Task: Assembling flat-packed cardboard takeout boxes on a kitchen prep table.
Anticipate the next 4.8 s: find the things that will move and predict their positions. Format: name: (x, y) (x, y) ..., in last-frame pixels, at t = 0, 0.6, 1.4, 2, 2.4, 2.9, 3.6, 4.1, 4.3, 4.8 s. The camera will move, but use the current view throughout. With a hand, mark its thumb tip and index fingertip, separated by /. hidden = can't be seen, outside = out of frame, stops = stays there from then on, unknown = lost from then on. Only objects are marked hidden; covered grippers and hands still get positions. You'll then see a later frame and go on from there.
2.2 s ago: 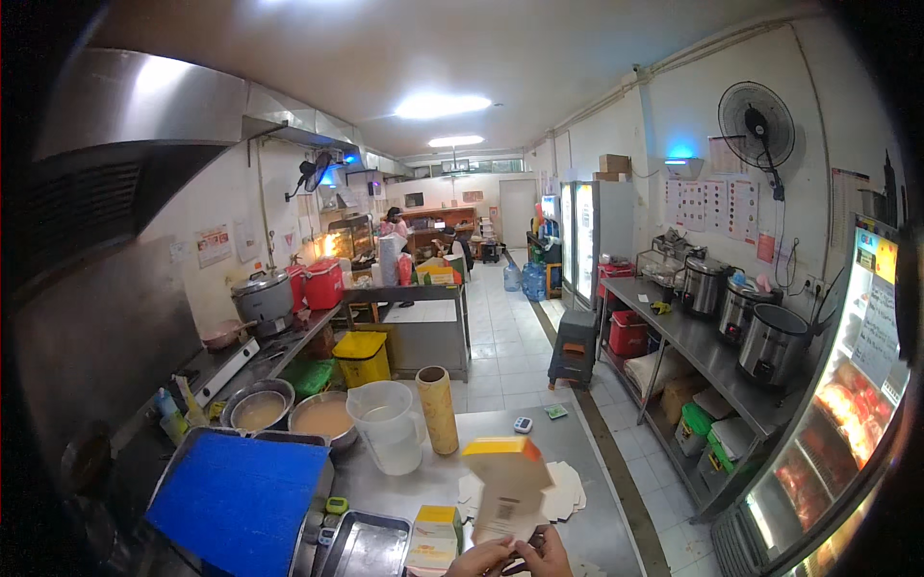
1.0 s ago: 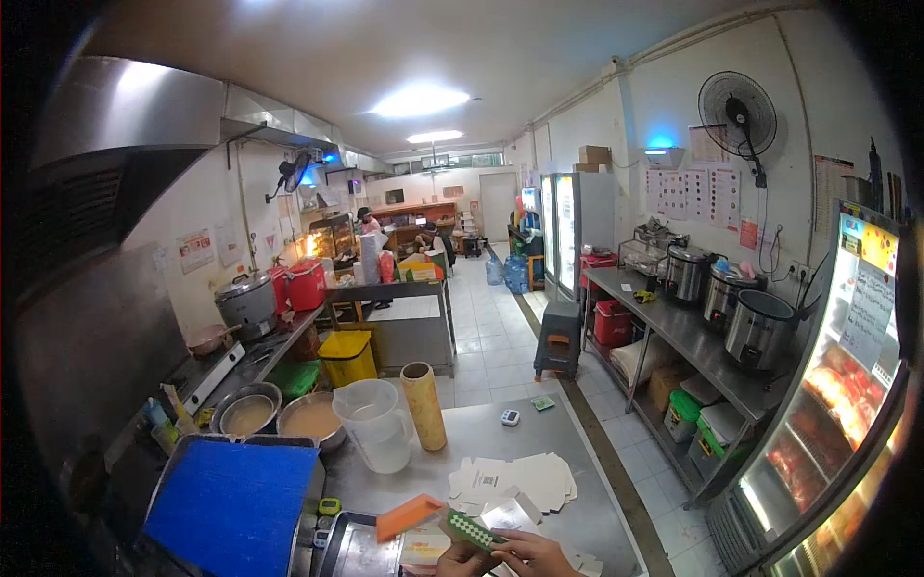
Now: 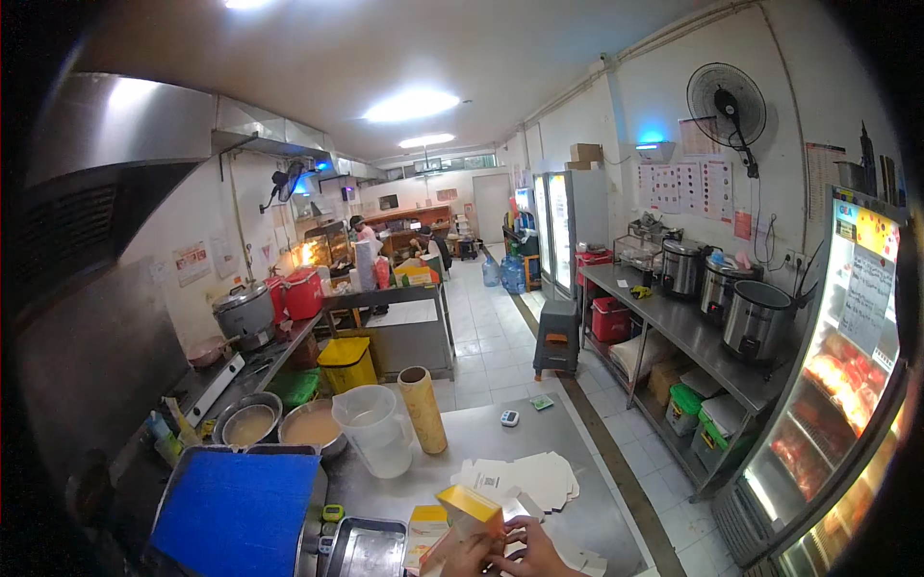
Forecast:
orange, yellow and white cardboard takeout box: (468, 525) (476, 543) (482, 541) (470, 539) (458, 539) (456, 529) (453, 551) (421, 551) (406, 538) (406, 549)
left hand: (498, 559)/(497, 544) (489, 555)/(490, 548) (480, 550)/(487, 542) (472, 547)/(465, 527) (469, 550)/(466, 533) (472, 551)/(465, 537) (475, 567)/(480, 553) (453, 542)/(462, 535) (420, 535)/(422, 526) outside/(430, 566)
right hand: (488, 558)/(505, 523) (506, 551)/(505, 547) (501, 558)/(498, 537) (498, 557)/(489, 542) (489, 553)/(486, 541) (495, 548)/(483, 534) (492, 562)/(501, 539) (476, 566)/(489, 505) (463, 531)/(437, 481) (454, 551)/(427, 522)

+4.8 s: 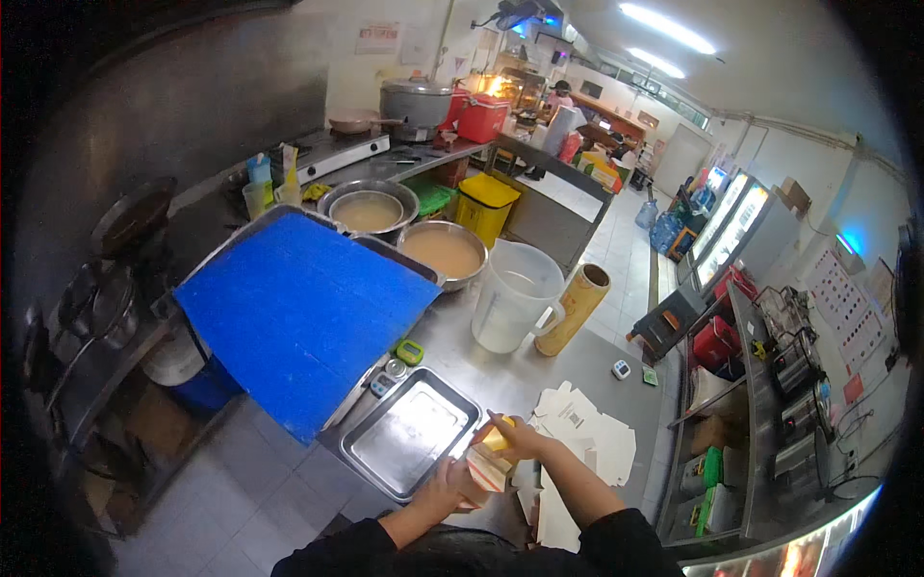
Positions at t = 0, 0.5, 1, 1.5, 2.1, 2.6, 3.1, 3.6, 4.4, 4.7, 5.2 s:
orange, yellow and white cardboard takeout box: (489, 454) (544, 455) stops
orange, yellow and white cardboard takeout box: (560, 512) (560, 512) (550, 509) (552, 503) (640, 470) (582, 429) (561, 424) (544, 440) (526, 502) (525, 502) (526, 476)
left hand: (475, 499)/(471, 466) (468, 519)/(473, 490) (525, 527)/(538, 513) (504, 550)/(509, 526) (579, 523)/(579, 508) (553, 490)/(556, 488) (558, 504)/(559, 497) (552, 496)/(555, 481) (535, 487)/(535, 471) (545, 493)/(542, 474) (533, 479)/(534, 471)
right hand: (492, 457)/(489, 413) (548, 471)/(576, 444) (560, 530)/(578, 514) (560, 524)/(564, 519) (611, 502)/(612, 493) (582, 508)/(588, 502) (576, 502)/(579, 500) (571, 513)/(577, 505) (577, 497)/(579, 483) (566, 492)/(568, 482) (547, 505)/(555, 496)

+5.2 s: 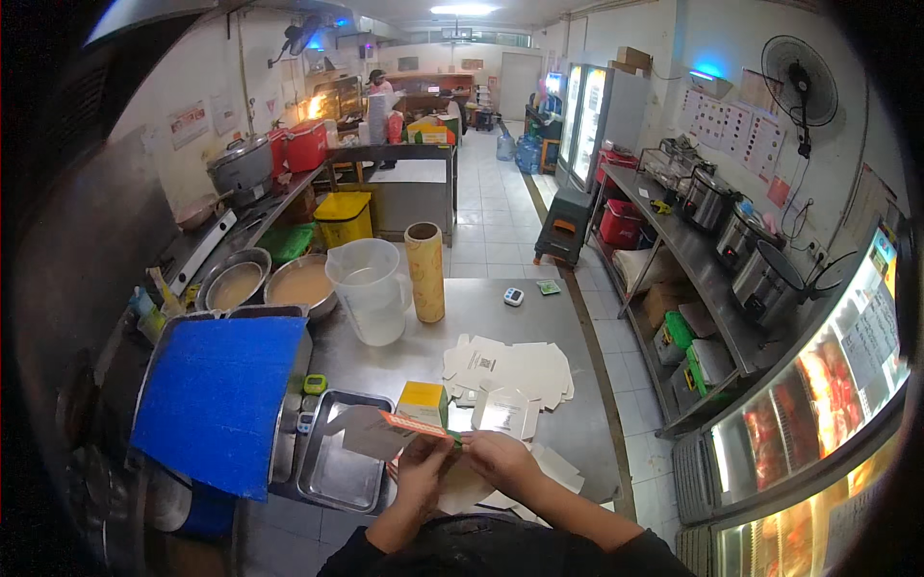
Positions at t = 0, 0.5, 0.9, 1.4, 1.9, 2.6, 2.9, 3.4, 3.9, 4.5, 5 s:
orange, yellow and white cardboard takeout box: (414, 443) (428, 466) (417, 476) (440, 440) (450, 442) (470, 470) (465, 477) (451, 442) (424, 410) (390, 424) (385, 438)
left hand: (447, 441)/(446, 433) (453, 461)/(449, 445) (429, 485)/(431, 470) (437, 450)/(443, 436) (443, 461)/(420, 432) (455, 462)/(438, 448) (456, 462)/(436, 445) (446, 448)/(409, 417) (459, 458)/(464, 447) (458, 463)/(457, 453) (461, 459)/(453, 441)
right hand: (467, 460)/(468, 448) (482, 446)/(500, 429) (479, 466)/(480, 449) (474, 469)/(472, 445) (486, 462)/(474, 445) (485, 467)/(483, 453) (484, 467)/(480, 454) (485, 466)/(482, 455) (481, 453)/(477, 436) (473, 465)/(474, 453) (467, 464)/(468, 455)

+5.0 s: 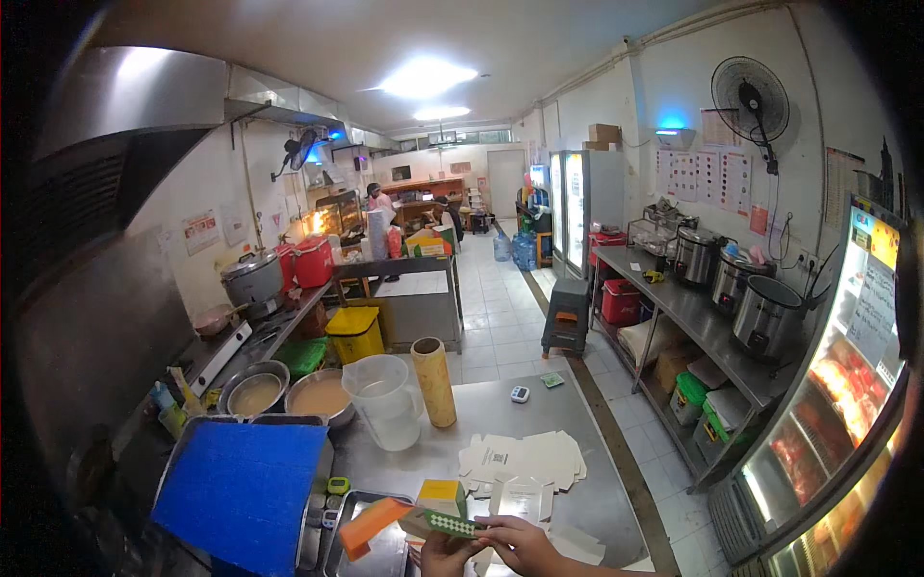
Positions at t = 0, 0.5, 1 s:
orange, yellow and white cardboard takeout box: (404, 525) (426, 500) (423, 515)
left hand: (477, 539)/(468, 525) (469, 536)/(464, 524) (446, 526)/(413, 505)
right hand: (481, 542)/(482, 534) (480, 548)/(488, 532) (464, 572)/(463, 558)

